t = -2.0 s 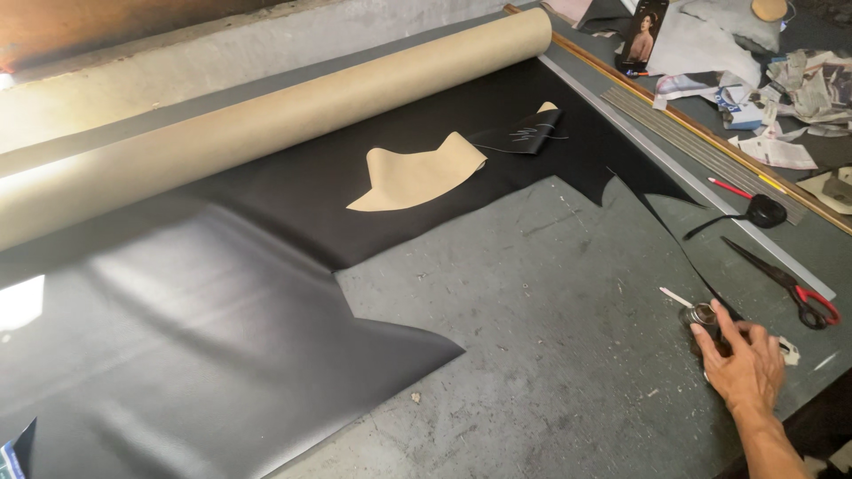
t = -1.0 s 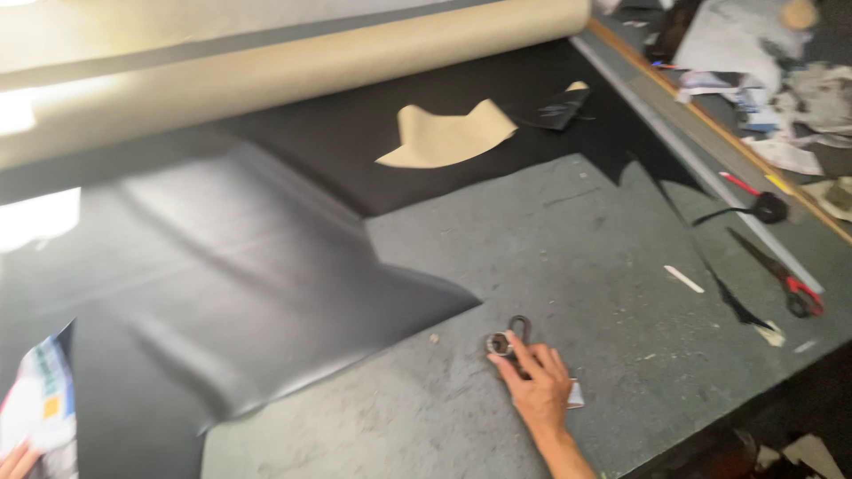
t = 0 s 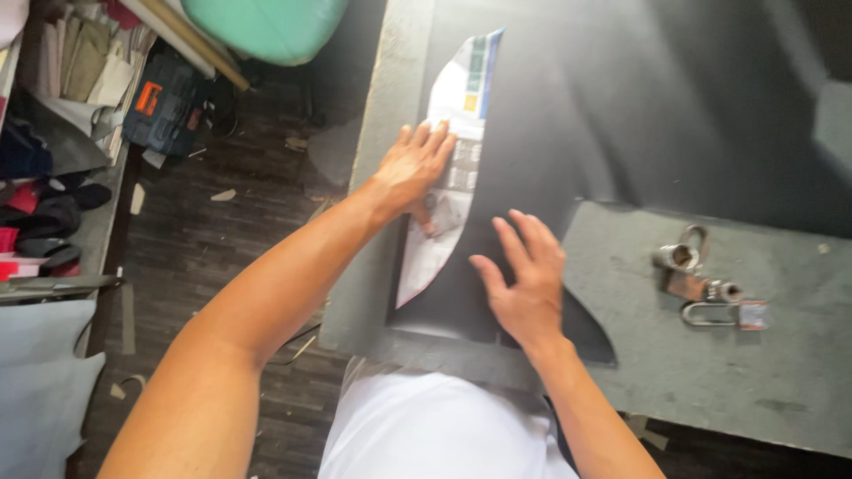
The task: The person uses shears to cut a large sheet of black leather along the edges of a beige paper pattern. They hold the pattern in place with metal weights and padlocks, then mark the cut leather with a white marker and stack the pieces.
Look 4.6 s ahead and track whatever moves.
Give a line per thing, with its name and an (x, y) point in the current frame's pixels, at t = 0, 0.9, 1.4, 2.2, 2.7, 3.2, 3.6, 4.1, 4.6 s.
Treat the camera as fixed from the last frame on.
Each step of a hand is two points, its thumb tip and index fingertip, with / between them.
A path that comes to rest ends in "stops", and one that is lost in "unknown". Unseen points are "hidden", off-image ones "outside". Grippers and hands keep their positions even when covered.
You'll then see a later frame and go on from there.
large steel socket: (674, 257) (674, 257) (674, 257) (674, 257) (674, 257) (690, 252) (694, 254) (687, 254) (428, 255)
left hand: (418, 231)/(450, 133) (425, 238)/(453, 137) (429, 237)/(454, 133) (439, 269)/(457, 222) (434, 288)/(448, 226) (421, 294)/(439, 219) (419, 302)/(434, 224) unknown
right hand: (479, 262)/(501, 225) (401, 295)/(436, 234) (406, 288)/(440, 226) (426, 293)/(463, 233) (556, 256)/(581, 231) (670, 269)/(709, 247) (676, 269)/(703, 249) (672, 266)/(704, 249) (439, 283)/(442, 245)

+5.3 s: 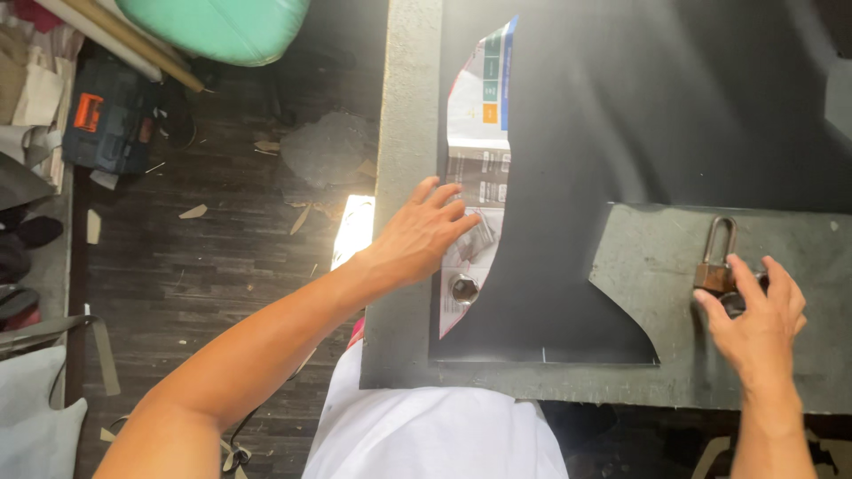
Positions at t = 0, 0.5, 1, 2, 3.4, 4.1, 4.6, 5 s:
curved newspaper pattern: (478, 173) (474, 177) (475, 179) (478, 207) (504, 140) (504, 140) (504, 140) hidden
brass long-shackle padlock: (715, 265) (717, 247) (608, 206) (484, 211) (484, 211) (484, 211) hidden hidden
small steel socket: (736, 301) (746, 280) (647, 242) (509, 181) outside outside hidden hidden
silver long-shackle padlock: (776, 312) (776, 312) (776, 312) (776, 312) (776, 312) (776, 312) (840, 301) (793, 286)
left hand: (435, 236)/(472, 217) (478, 190)/(482, 150) (479, 194)/(483, 151) (482, 97)/(508, 73) (455, 228)/(491, 201) (778, 369)/(810, 363) (847, 344)/outside (809, 298)/(820, 272)
right hand: (702, 299)/(732, 265) (720, 282)/(725, 252) (614, 247)/(617, 210) (500, 191)/(505, 165) (659, 334)/(669, 315) (772, 416)/(779, 401) outside outside

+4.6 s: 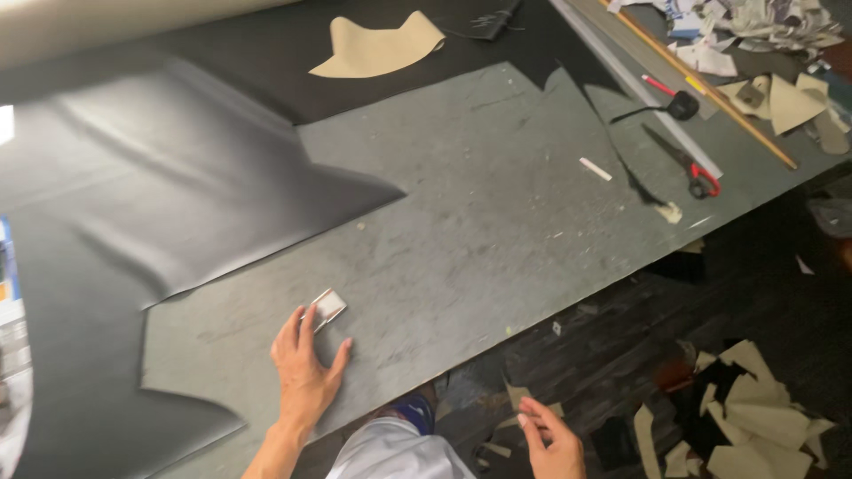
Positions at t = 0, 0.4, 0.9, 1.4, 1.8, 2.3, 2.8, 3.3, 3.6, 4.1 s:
silver long-shackle padlock: (325, 310) (327, 308) (431, 255) (444, 240) (442, 223) (520, 102) (517, 99) (528, 98) stops
white marking stick: (595, 169) (595, 169) (595, 169) (569, 132) (576, 108) (576, 108) (553, 103) (553, 89) stops
left hand: (346, 342)/(311, 306) (338, 312)/(313, 292) (432, 271)/(421, 247) (447, 261)/(434, 240) (451, 238)/(432, 223) (550, 132)/(511, 104) (541, 129)/(528, 111) (486, 170)/(476, 145) (362, 252)/(342, 252) (362, 254)/(348, 256)
right hand: (524, 419)/(526, 399) (573, 365)/(570, 352) (583, 226)/(594, 201) (567, 153)/(565, 141) (629, 134)/(627, 121) (648, 168)/(651, 152) (646, 168)/(653, 149) (647, 165)/(653, 148) (652, 161)/(659, 143) (653, 160)/(653, 147)

